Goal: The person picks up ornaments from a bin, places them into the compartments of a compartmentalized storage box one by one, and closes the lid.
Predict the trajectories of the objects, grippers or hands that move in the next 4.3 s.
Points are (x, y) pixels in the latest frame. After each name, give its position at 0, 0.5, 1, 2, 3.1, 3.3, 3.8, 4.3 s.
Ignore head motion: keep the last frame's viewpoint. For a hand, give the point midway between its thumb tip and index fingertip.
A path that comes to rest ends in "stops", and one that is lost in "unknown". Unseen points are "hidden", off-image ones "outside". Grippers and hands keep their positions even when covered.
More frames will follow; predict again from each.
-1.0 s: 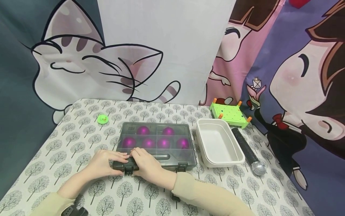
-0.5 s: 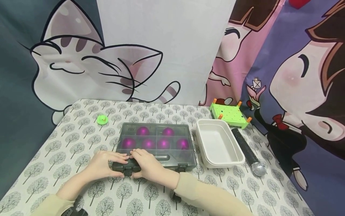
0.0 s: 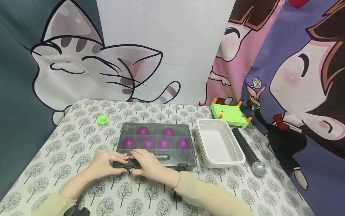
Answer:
left hand: (126, 168) (126, 168) (126, 168) (160, 156) (177, 169) (178, 169) (179, 167) (179, 166)
right hand: (128, 163) (128, 162) (128, 163) (166, 152) (180, 168) (180, 167) (181, 164) (181, 164)

